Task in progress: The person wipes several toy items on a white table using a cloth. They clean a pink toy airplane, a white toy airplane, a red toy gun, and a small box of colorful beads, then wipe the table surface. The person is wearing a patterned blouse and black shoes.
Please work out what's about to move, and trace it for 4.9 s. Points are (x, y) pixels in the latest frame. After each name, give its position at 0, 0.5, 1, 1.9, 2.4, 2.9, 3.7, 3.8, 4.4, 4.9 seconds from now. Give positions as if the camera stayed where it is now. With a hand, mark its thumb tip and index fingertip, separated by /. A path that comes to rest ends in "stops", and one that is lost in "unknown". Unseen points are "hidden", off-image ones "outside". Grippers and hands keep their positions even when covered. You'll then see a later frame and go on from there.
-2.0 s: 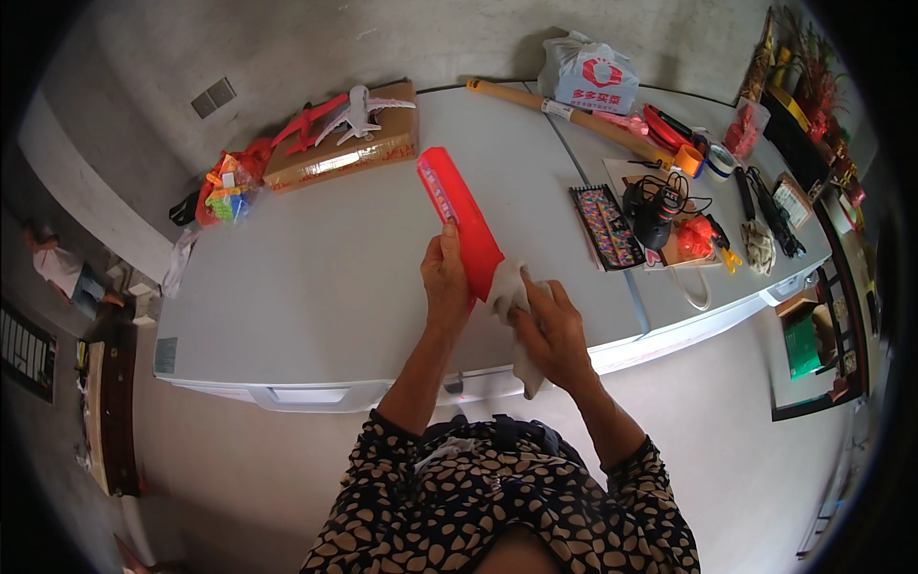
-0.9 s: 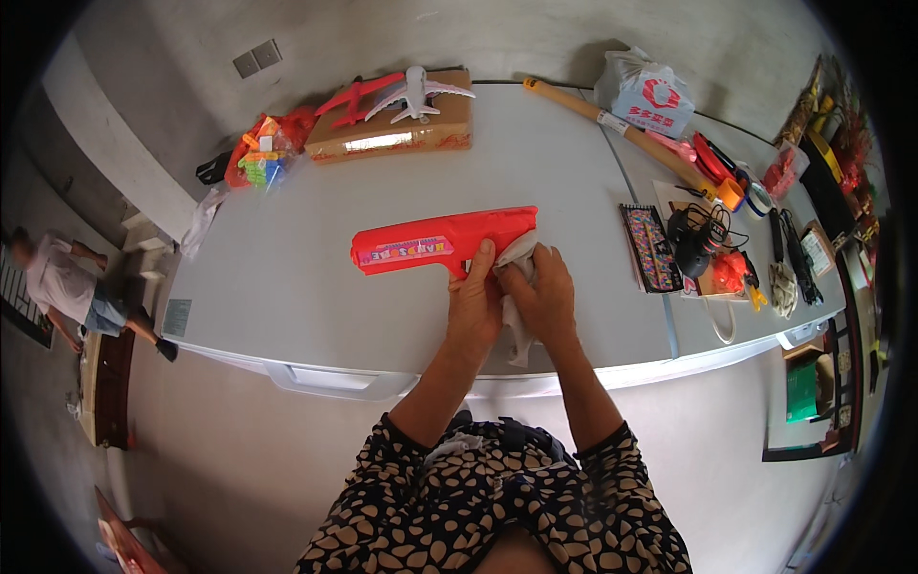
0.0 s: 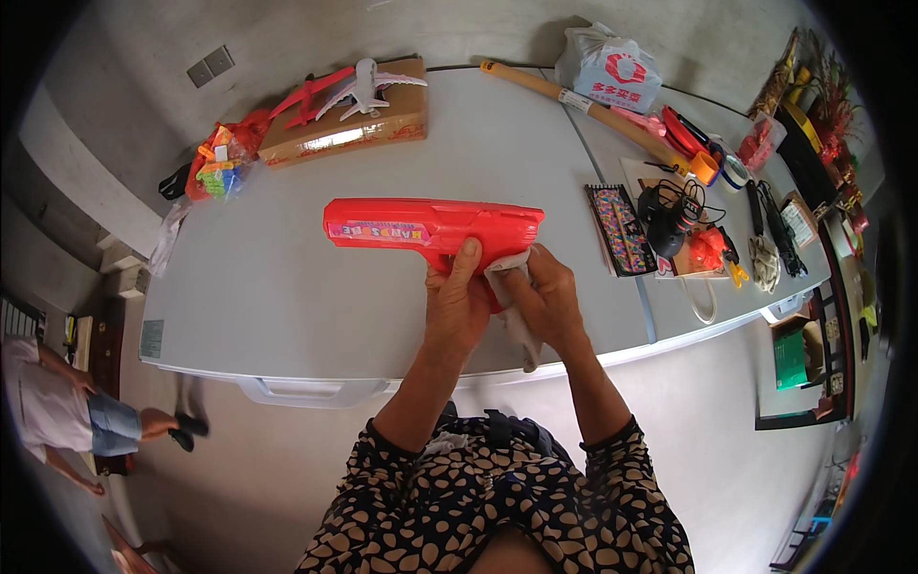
red toy gun: (442, 231) (418, 227) (420, 242) (408, 270) (423, 258) (422, 296) (388, 257) (379, 253) (309, 235) (332, 243)
white cleaning cloth: (515, 301) (487, 274) (479, 280) (481, 323) (459, 285) (421, 258) (412, 239) (406, 249) (414, 380) (382, 291)
left hand: (459, 238)/(465, 219) (421, 227)/(440, 219) (399, 219)/(428, 218) (390, 303)/(425, 251) (404, 298)/(442, 257) (411, 321)/(431, 259) (391, 316)/(400, 243) (380, 315)/(391, 242) (298, 275)/(330, 207) (320, 296)/(363, 224)
right hand: (497, 279)/(509, 266) (485, 295)/(490, 255) (483, 290)/(478, 265) (486, 333)/(478, 299) (466, 313)/(455, 277) (435, 259)/(408, 232) (420, 235)/(411, 189) (412, 242)/(406, 201) (423, 359)/(407, 328) (379, 319)/(368, 268)

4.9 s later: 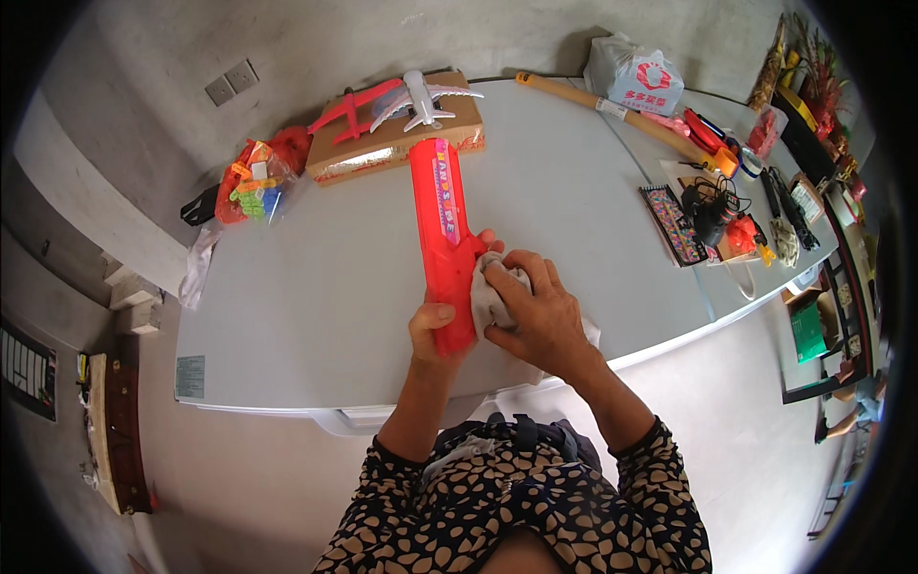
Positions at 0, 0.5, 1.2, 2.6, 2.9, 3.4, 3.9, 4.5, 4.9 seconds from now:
red toy gun: (448, 253) (478, 261) (494, 284) (217, 292) (230, 300) (253, 288) (237, 259) (237, 270) (254, 276)
white cleaning cloth: (499, 298) (546, 289) (558, 313) (284, 347) (274, 266) (297, 252) (286, 281) (316, 264) (350, 322)
left hand: (447, 308)/(472, 232) (454, 335)/(481, 249) (478, 325)/(463, 254) (254, 302)/(250, 281) (301, 312)/(274, 272) (324, 312)/(271, 276) (282, 276)/(288, 263) (279, 269)/(277, 265) (276, 275)/(272, 273)
right hand: (492, 328)/(489, 276) (534, 290)/(524, 242) (551, 325)/(545, 287) (306, 356)/(271, 334) (294, 270)/(264, 244) (310, 252)/(290, 227) (311, 299)/(280, 271) (328, 297)/(308, 269) (366, 342)/(354, 332)

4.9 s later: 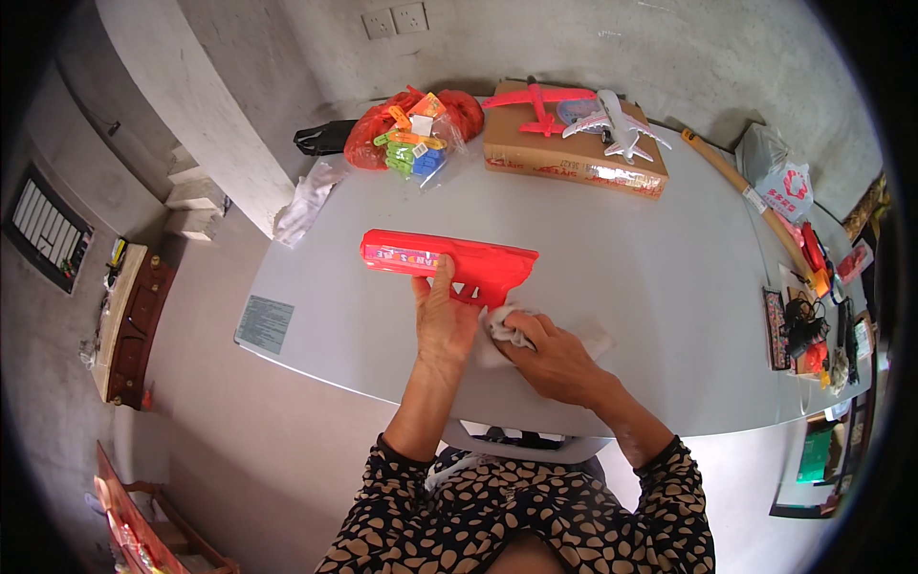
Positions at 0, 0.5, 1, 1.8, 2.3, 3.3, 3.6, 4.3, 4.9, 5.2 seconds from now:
red toy gun: (459, 263) (442, 258) (452, 258) (464, 224) (519, 114) (528, 111) stops
white cleaning cloth: (509, 333) (503, 285) (509, 312) (535, 342) (535, 342) (535, 342) (540, 318) (416, 232) (387, 210) (371, 230)
left hand: (444, 256)/(430, 249) (424, 252)/(421, 250) (431, 255)/(429, 250) (431, 221)/(417, 214) (464, 283)/(459, 276) (450, 282)/(449, 280) (452, 303)/(445, 294) (388, 363)/(379, 356) (387, 366)/(379, 357) (381, 373)/(375, 364)
right hand: (519, 359)/(509, 345) (510, 318)/(500, 281) (505, 337)/(517, 308) (502, 268)/(497, 265) (520, 133)/(522, 140) (548, 325)/(540, 284) (567, 335)/(566, 288) (420, 249)/(418, 222) (388, 223)/(387, 203) (374, 236)/(368, 211)

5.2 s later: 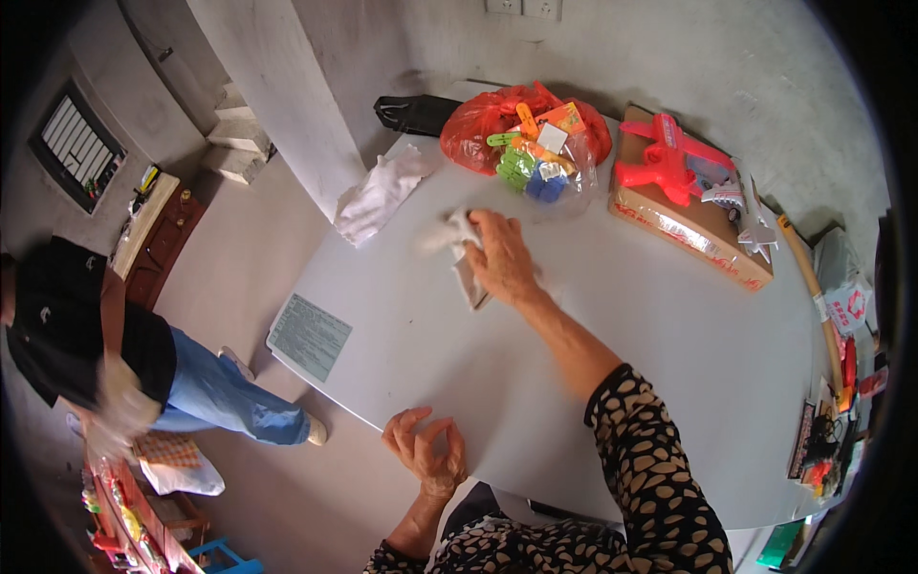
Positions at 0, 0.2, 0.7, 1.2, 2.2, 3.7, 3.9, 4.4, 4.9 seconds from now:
white cleaning cloth: (462, 248) (457, 246) (626, 262) (464, 302) (342, 403) (742, 366) (717, 385) (766, 395) (754, 512)
left hand: (448, 427)/(447, 421) (446, 429)/(443, 424) (440, 429)/(434, 421) (449, 427)/(436, 422) (495, 466)/(441, 451) (526, 444)/(526, 428) (527, 443)/(530, 431) (512, 432)/(515, 422) (524, 434)/(524, 424)
right hand: (465, 257)/(465, 225) (462, 273)/(455, 243) (623, 275)/(638, 243) (466, 336)/(464, 297) (373, 417)/(345, 412) (757, 355)/(758, 350) (731, 355)/(737, 343) (761, 392)/(773, 378) (762, 506)/(777, 494)

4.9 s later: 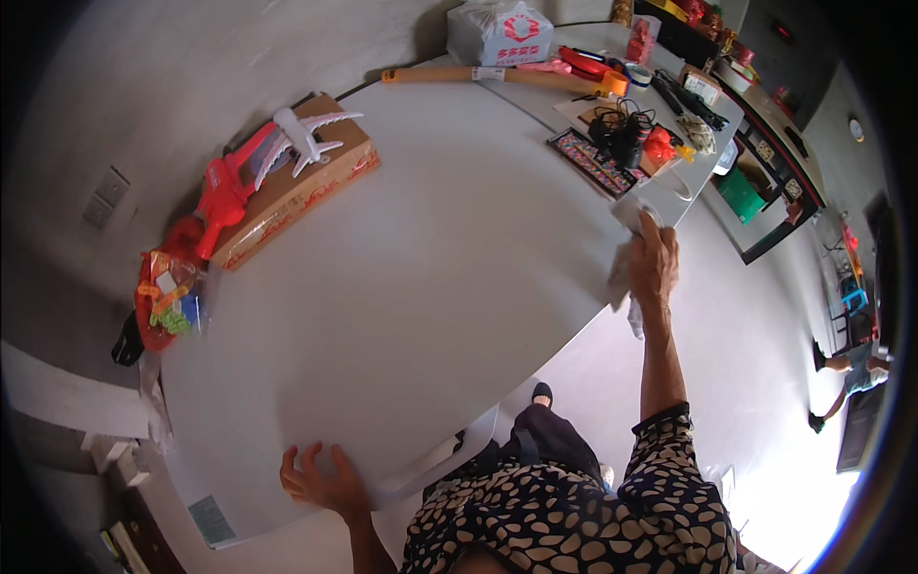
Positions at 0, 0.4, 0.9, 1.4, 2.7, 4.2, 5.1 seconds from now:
white cleaning cloth: (630, 255) (500, 247) (320, 410) (347, 381) (261, 541) (430, 186) (489, 161)
left hand: (331, 454)/(318, 450) (326, 455)/(314, 454) (404, 506)/(387, 510) (394, 530)/(381, 532) (313, 564)/(312, 563) (435, 351)/(405, 323) (432, 346)/(402, 322)
right hand: (630, 244)/(632, 218) (510, 263)/(498, 227) (346, 431)/(316, 410) (363, 387)/(333, 375) (250, 531)/(244, 543) (422, 178)/(411, 162) (492, 160)/(499, 143)

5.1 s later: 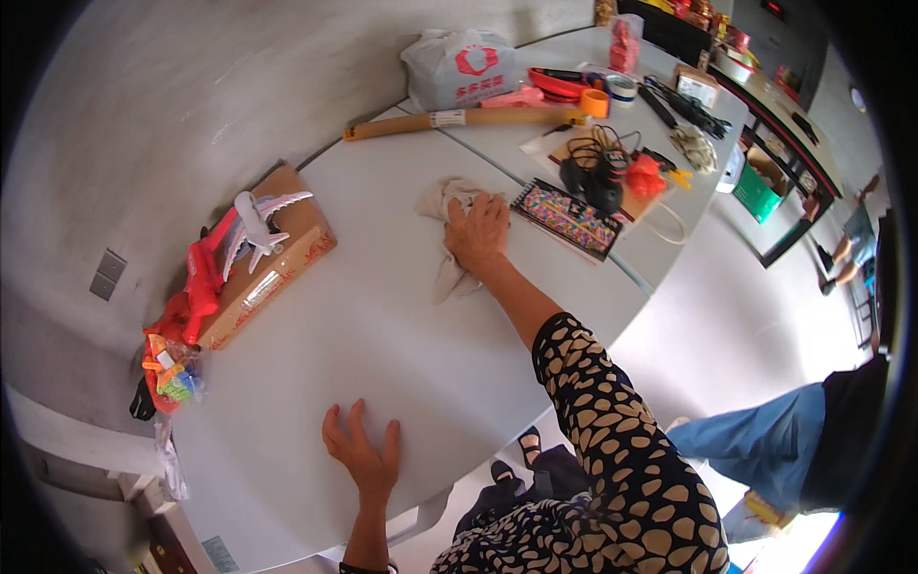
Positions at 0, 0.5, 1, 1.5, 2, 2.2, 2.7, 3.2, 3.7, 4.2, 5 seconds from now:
white cleaning cloth: (452, 222) (437, 324) (519, 364) (611, 331) (569, 279) (545, 320) (597, 381) (557, 438) (546, 419) (575, 432) (544, 442)
thin wooden stick: hidden hidden hidden hidden hidden hidden (526, 352) (542, 353) (522, 386) (505, 404) (500, 378)
left hand: (392, 427)/(362, 406) (388, 419)/(357, 398) (498, 286)/(496, 263) (557, 251)/(555, 243) (562, 311)/(565, 317) (554, 338)/(559, 356) (513, 387)/(519, 406) (525, 414)/(530, 412) (526, 380)/(527, 374) (471, 368)/(478, 368) (515, 399)/(527, 400)
right hand: (456, 221)/(461, 202) (442, 355)/(436, 324) (540, 376)/(520, 367) (637, 342)/(624, 326) (595, 318)/(582, 292) (571, 335)/(555, 313) (597, 340)/(589, 318) (542, 393)/(530, 391) (534, 405)/(533, 386) (561, 413)/(561, 397) (529, 426)/(537, 413)

